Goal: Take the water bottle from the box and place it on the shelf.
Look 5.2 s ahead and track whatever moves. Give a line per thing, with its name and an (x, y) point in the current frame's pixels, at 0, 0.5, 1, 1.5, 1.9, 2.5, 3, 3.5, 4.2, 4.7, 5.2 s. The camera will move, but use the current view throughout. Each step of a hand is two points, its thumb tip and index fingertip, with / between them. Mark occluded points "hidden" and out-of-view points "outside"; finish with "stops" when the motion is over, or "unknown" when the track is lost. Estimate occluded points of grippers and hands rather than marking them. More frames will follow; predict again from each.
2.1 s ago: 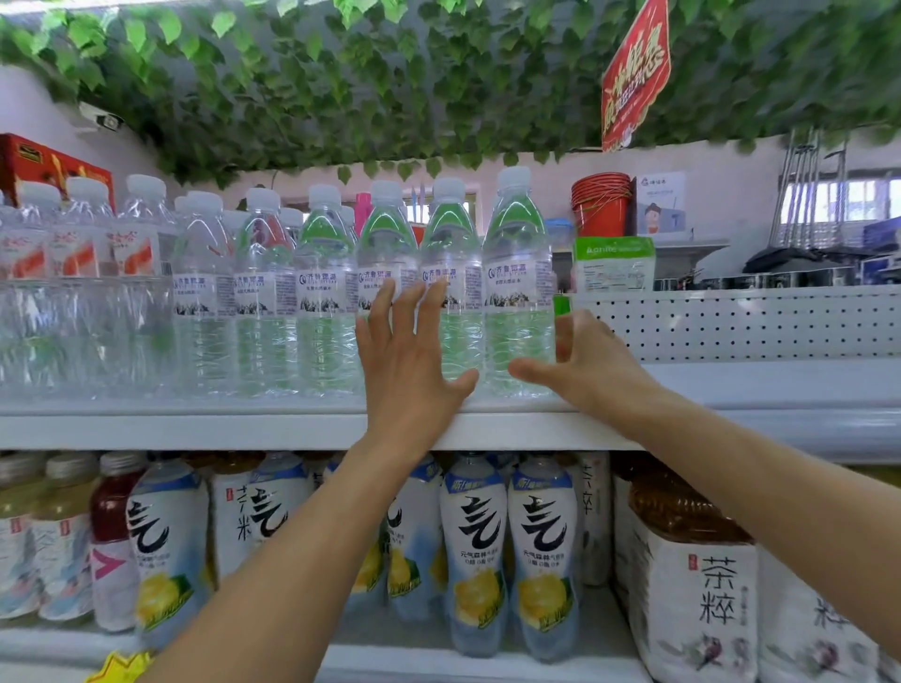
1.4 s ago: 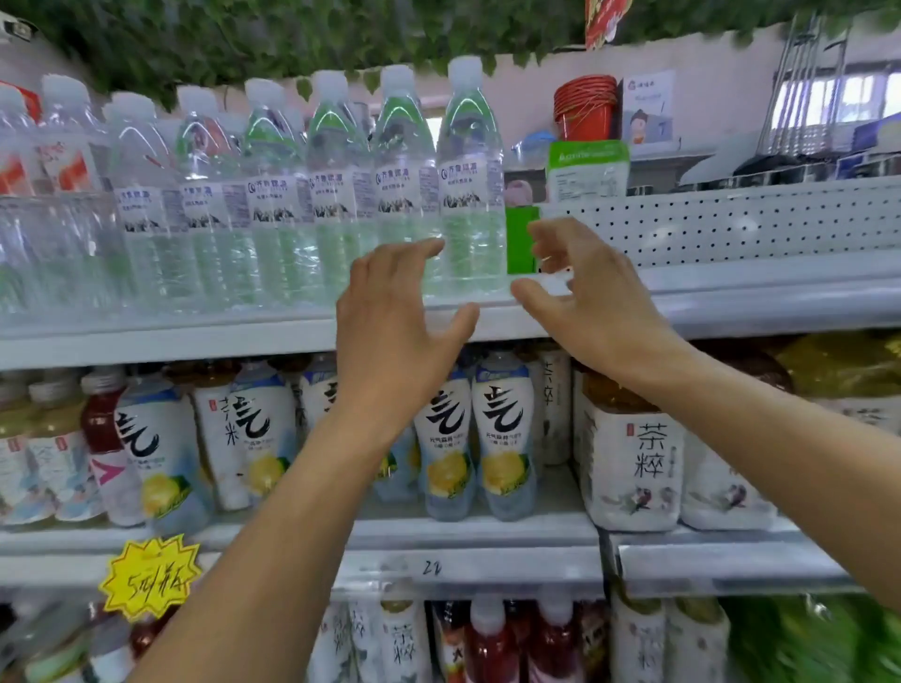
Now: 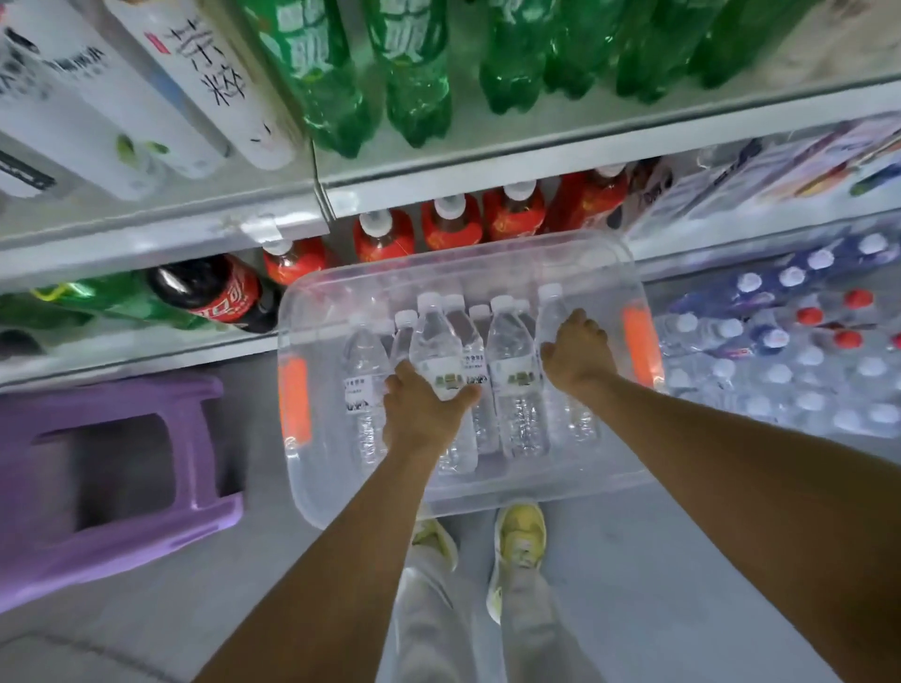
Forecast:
clear water bottle with white cap: (566, 369) (559, 370) (600, 231) hidden hidden hidden hidden hidden hidden hidden hidden
clear water bottle with white cap: (442, 380) (435, 383) (380, 396) hidden hidden hidden hidden hidden hidden hidden hidden
left hand: (481, 384)/(406, 362) (469, 396)/(418, 365) (437, 351)/(441, 355) unknown
right hand: (549, 340)/(578, 327) (525, 332)/(562, 309) (606, 7)/(600, 46) unknown

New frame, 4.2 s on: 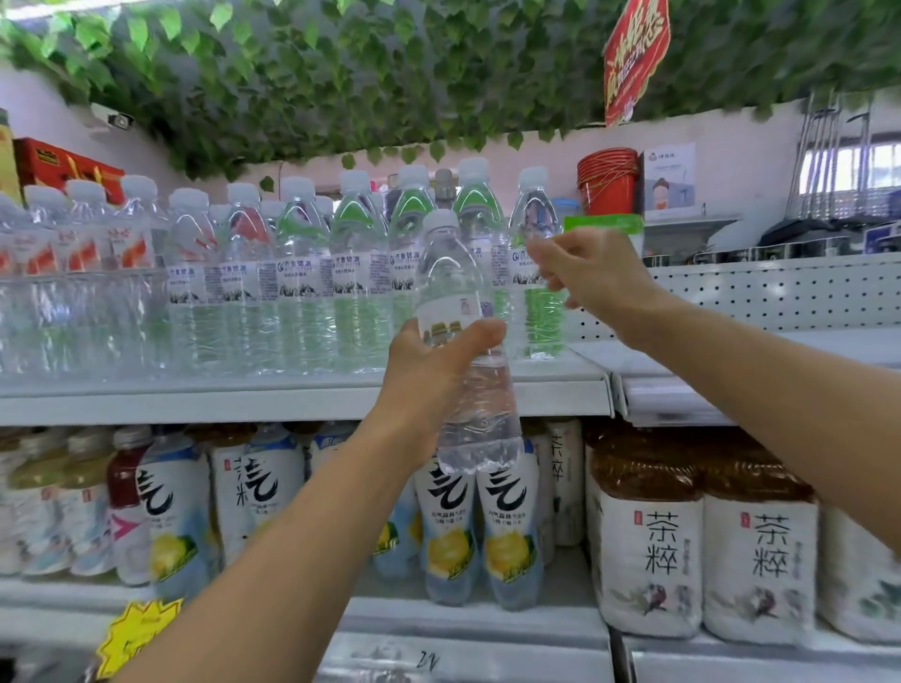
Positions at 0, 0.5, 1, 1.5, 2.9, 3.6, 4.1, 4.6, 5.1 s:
clear water bottle with white cap: (463, 342) (533, 351) (540, 290) (552, 258) (543, 254) stops
left hand: (507, 323)/(470, 313) (567, 343)/(584, 334) (578, 300)/(535, 301) (488, 244)/(459, 180) (541, 320)/(514, 252) outside outside outside outside
right hand: (525, 237)/(531, 252) (511, 208)/(495, 242) (511, 149)/(546, 166) (520, 151)/(562, 158) (574, 340)/(590, 285) outside outside outside outside

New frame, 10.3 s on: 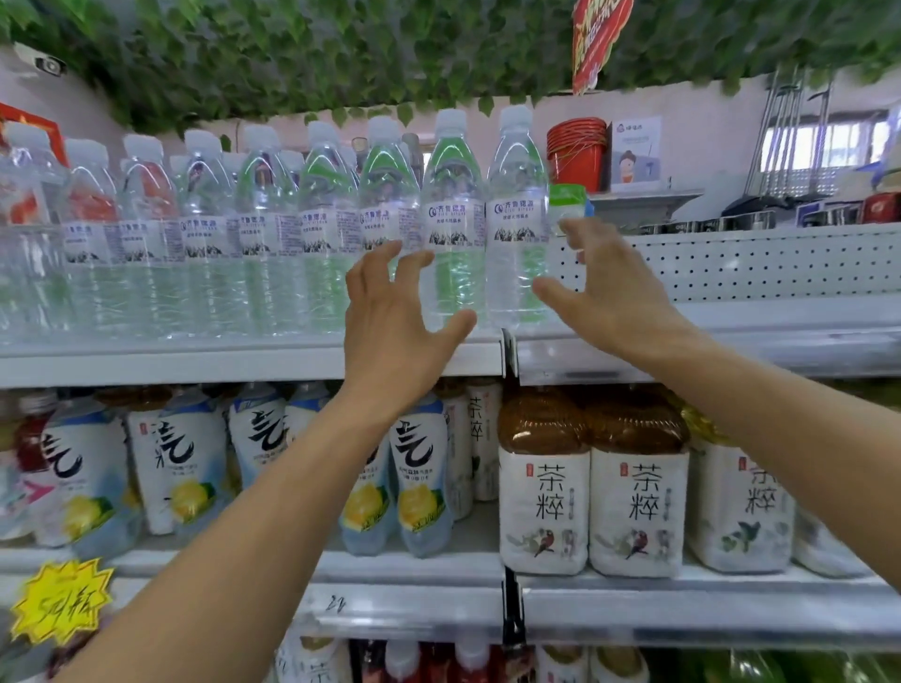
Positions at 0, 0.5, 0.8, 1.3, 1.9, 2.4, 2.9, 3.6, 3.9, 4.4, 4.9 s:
clear water bottle with white cap: hidden hidden outside outside outside outside outside (873, 583) (799, 224) (597, 216) (565, 228)
clear water bottle with white cap: hidden hidden outside outside outside outside outside (769, 625) (617, 344) (503, 267) (492, 276)
left hand: (470, 308)/(431, 250) (568, 645)/(559, 620) outside outside outside outside outside (857, 634)/(740, 563) (677, 335)/(585, 335) (562, 243)/(494, 254) (520, 263)/(477, 266)
right hand: (531, 276)/(559, 221) (648, 618)/(638, 617) outside outside outside outside outside (871, 677)/(799, 560) (772, 266)/(752, 271) (573, 240)/(615, 218) (533, 251)/(566, 235)

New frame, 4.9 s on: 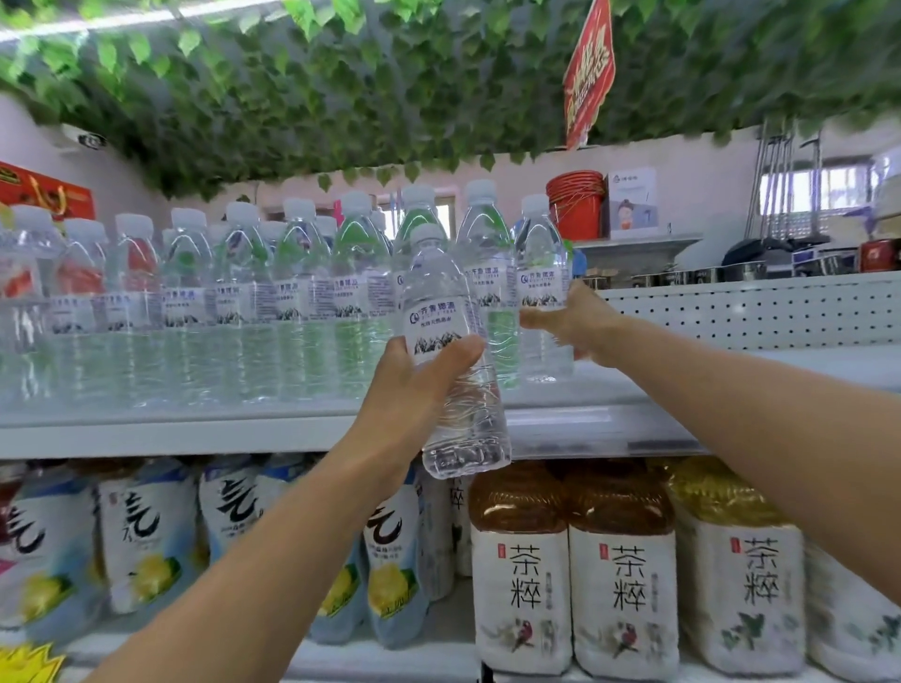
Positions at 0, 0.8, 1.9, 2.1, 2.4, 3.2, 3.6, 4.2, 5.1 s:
clear water bottle with white cap: (542, 289) (562, 239) hidden hidden hidden hidden hidden hidden hidden
clear water bottle with white cap: (448, 349) (508, 295) (548, 282) (548, 283) (576, 250) stops
left hand: (476, 336)/(437, 337) (554, 306)/(495, 276) (507, 275)/(492, 199) (507, 273)/(493, 196) (520, 315)/(496, 249) outside outside outside outside
right hand: (507, 313)/(544, 295) (479, 276)/(488, 277) (522, 335)/(541, 308) (521, 332)/(542, 307) (561, 346)/(584, 295) outside outside outside outside

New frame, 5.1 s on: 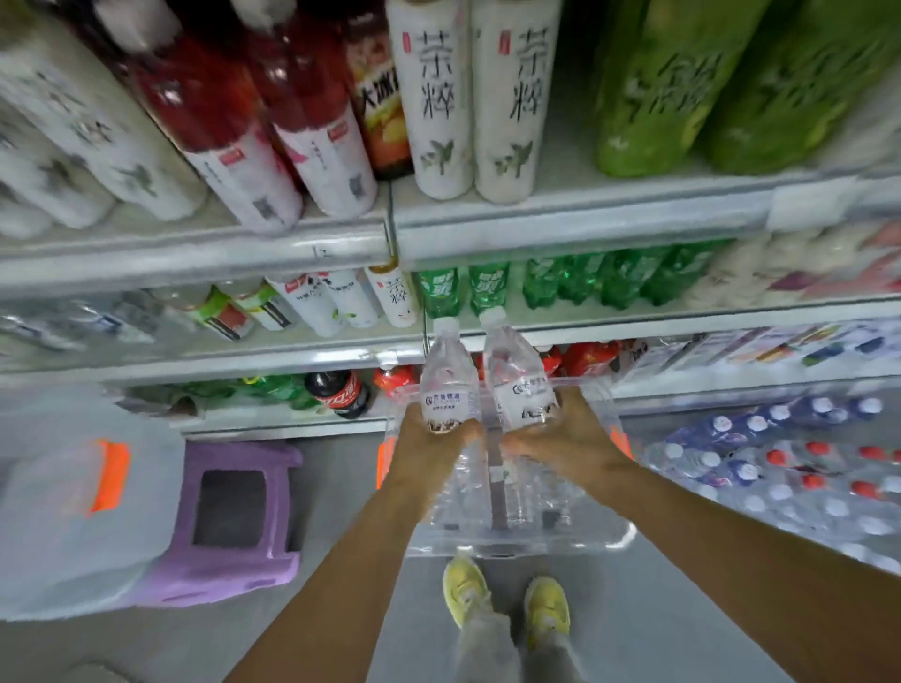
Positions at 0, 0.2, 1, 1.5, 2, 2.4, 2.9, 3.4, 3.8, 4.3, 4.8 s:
clear water bottle with white cap: (525, 408) (526, 334) hidden hidden hidden hidden hidden hidden hidden hidden hidden
clear water bottle with white cap: (453, 415) (433, 354) hidden hidden hidden hidden hidden hidden hidden hidden hidden
left hand: (476, 431)/(451, 411) (476, 350)/(416, 323) unknown
right hand: (491, 446)/(533, 410) (467, 373)/(517, 323) unknown

